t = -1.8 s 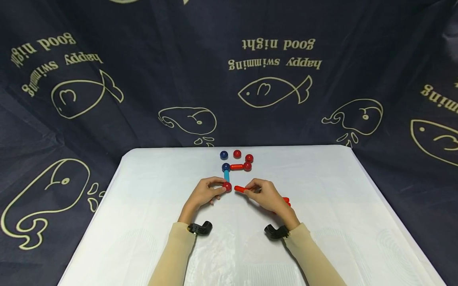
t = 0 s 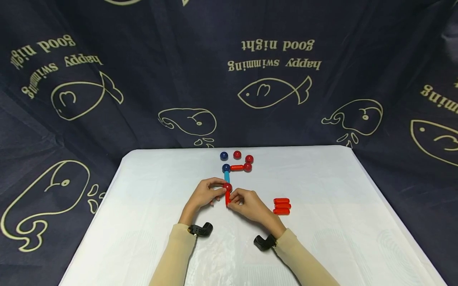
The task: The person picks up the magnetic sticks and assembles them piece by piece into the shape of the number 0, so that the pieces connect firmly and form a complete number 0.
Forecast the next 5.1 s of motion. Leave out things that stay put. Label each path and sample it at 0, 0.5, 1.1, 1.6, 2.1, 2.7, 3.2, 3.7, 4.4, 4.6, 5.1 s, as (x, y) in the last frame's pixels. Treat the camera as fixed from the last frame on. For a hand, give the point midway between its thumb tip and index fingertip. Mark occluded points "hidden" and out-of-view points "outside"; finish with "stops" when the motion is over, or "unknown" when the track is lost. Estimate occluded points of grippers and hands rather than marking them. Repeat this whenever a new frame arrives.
red magnetic ball: (249, 159) (249, 159) (249, 159) (249, 159) (249, 159) (254, 158) (257, 159) (255, 164) (239, 192) (236, 195) (229, 205)
right hand: (229, 204) (235, 196) (249, 164) (254, 158) (251, 158) (256, 157) (259, 159) (256, 164) (240, 192) (237, 197) (229, 207)

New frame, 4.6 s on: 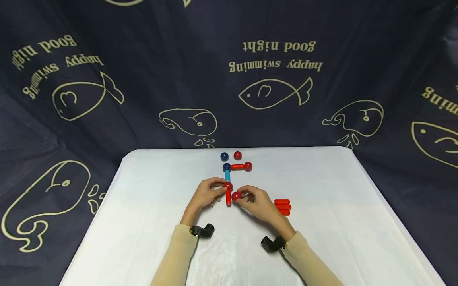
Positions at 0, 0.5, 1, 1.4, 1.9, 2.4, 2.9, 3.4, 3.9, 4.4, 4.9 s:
red magnetic ball: (236, 196) (230, 206) (229, 210) (230, 208) (229, 208) stops
red magnetic stick: (282, 202) (282, 202) (282, 202) (282, 202) (282, 202) (282, 202) (282, 202) (281, 201) (281, 200) (272, 196) (258, 197)
left hand: (227, 186) (227, 186) (227, 186) (226, 186) (226, 198) (230, 205) stops
right hand: (238, 198) (230, 208) (229, 211) (230, 211) (230, 209) (235, 206) (277, 197) (287, 201) (285, 200) (276, 197) (260, 198)

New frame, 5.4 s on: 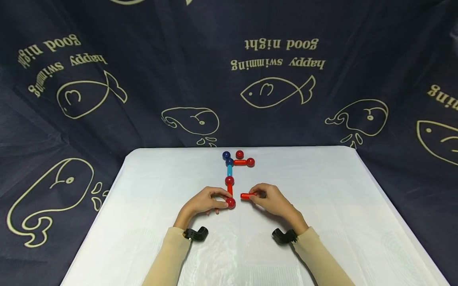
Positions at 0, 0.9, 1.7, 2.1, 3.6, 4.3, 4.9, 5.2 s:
red magnetic stick: (248, 196) (243, 202) stops
right hand: (251, 197) (246, 203) (246, 205) (243, 193) (241, 153) (242, 153) (245, 154) (248, 156)

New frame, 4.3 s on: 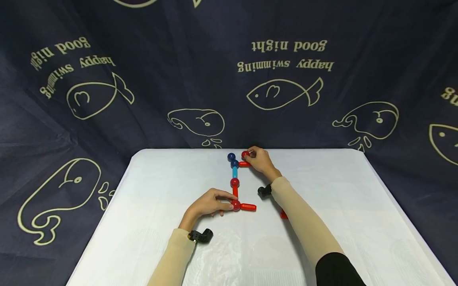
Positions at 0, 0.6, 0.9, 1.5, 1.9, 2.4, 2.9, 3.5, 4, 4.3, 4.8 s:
red magnetic ball: (245, 155) (249, 156) (252, 158) (256, 174) (257, 181) (259, 193) (261, 203) stops
right hand: (247, 154) (250, 155) (253, 158) (258, 175) (258, 182) (260, 194) (263, 205) stops

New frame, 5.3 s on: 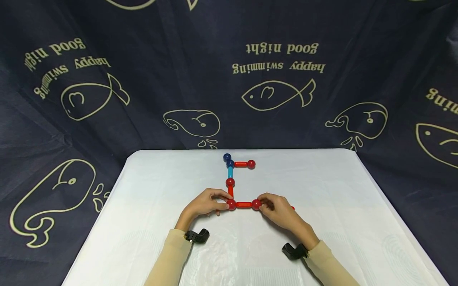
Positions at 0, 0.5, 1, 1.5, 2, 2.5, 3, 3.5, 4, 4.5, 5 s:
red magnetic stick: (293, 208) (290, 208) (288, 208) (285, 208) (283, 203) (279, 198) (274, 195) (270, 191) (265, 189) (264, 187) (261, 188)
right hand: (260, 205) (266, 199) (278, 200) (283, 204) (282, 204) (277, 201) (272, 194) (269, 189) (264, 185) (264, 184) (261, 184)

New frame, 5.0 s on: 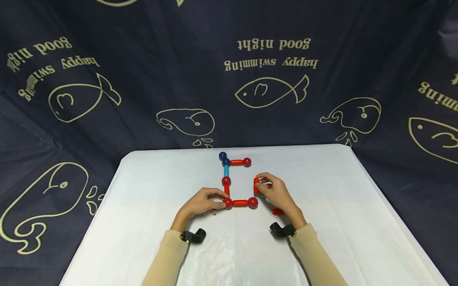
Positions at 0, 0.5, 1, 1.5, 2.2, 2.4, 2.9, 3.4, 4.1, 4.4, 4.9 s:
right hand: (256, 182) (253, 185) (252, 187) (252, 188) (254, 189) (259, 189) (268, 193) (250, 177) (226, 157) (223, 153) (221, 152)

